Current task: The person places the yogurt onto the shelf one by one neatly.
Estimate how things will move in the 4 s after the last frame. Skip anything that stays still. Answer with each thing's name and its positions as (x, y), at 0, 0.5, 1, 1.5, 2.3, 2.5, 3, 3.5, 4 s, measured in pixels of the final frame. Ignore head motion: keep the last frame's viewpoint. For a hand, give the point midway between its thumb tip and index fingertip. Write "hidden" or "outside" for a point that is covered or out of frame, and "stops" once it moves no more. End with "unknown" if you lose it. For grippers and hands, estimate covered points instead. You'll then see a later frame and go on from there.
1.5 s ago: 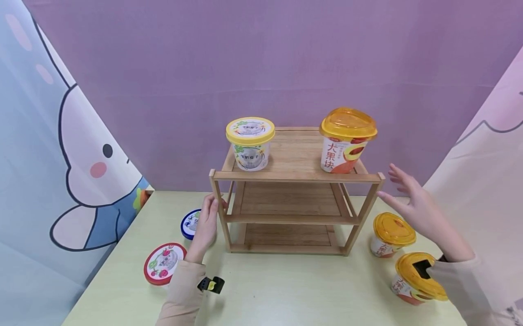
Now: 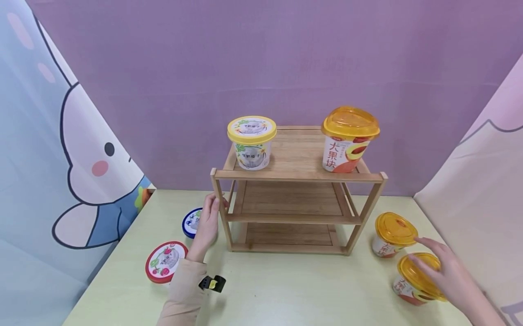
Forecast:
right hand: (413, 248) (415, 260) (414, 267) (414, 268) (411, 266) (413, 266) (434, 271) (432, 278) (428, 280)

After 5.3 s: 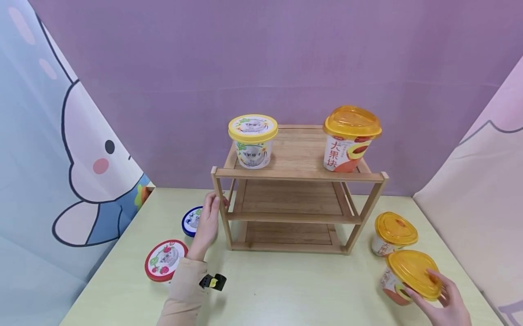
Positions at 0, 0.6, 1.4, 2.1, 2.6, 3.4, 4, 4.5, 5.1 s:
peach yogurt cup with orange lid: (409, 277) (395, 265) (360, 241) (328, 226) (306, 218) (278, 210) (268, 204) (261, 198) (256, 195)
right hand: (418, 279) (405, 267) (369, 245) (336, 228) (313, 218) (283, 205) (274, 194) (266, 183) (261, 181)

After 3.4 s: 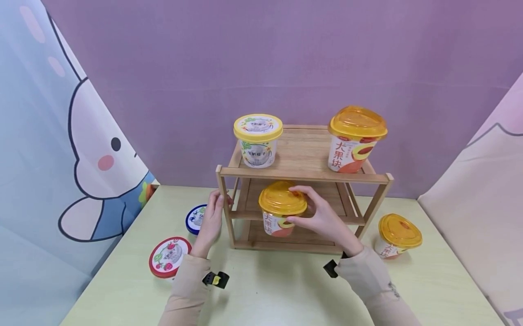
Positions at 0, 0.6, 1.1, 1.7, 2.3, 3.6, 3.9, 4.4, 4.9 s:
peach yogurt cup with orange lid: (282, 209) (272, 203) (265, 197) (260, 194) stops
right hand: (287, 205) (278, 193) (270, 183) (265, 180) (264, 180) (285, 192) (292, 200) (310, 214) (328, 223)

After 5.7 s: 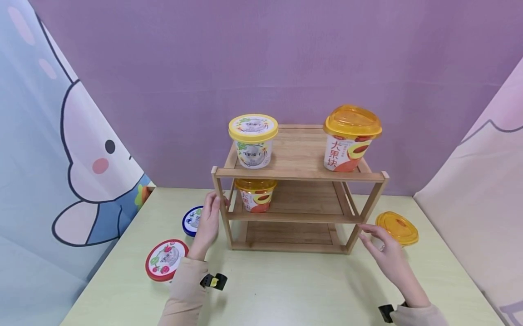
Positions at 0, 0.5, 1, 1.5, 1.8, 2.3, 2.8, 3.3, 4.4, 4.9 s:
right hand: (361, 233) (377, 233) (388, 230) (393, 229) (393, 231) (391, 235) (385, 232) (383, 229) (401, 232) (400, 232)

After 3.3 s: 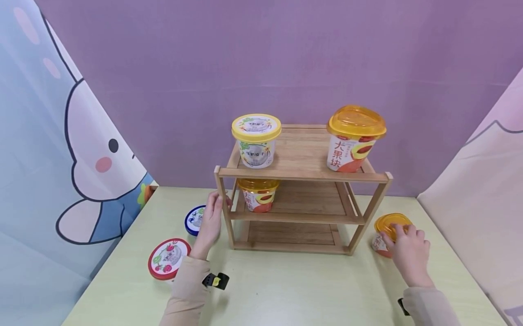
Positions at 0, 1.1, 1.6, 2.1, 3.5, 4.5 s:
peach yogurt cup with orange lid: (391, 235) (393, 235) (394, 235) (394, 235) (396, 239) (406, 241)
right hand: (386, 230) (404, 233) (403, 233) (401, 234) (401, 239) (415, 243)

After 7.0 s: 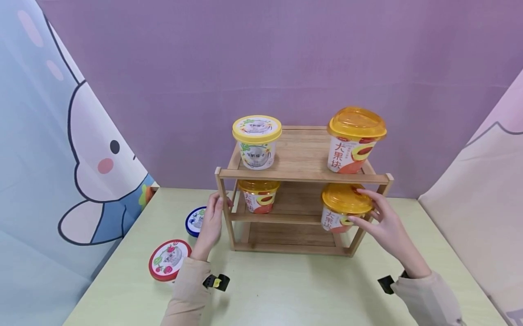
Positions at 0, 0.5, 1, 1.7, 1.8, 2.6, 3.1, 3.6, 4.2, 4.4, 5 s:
peach yogurt cup with orange lid: (345, 207) (339, 202) (335, 198) stops
right hand: (353, 205) (347, 195) (344, 186) (343, 183) (344, 183) (351, 193) (367, 207) (385, 209) (386, 203) (382, 200) (379, 199)

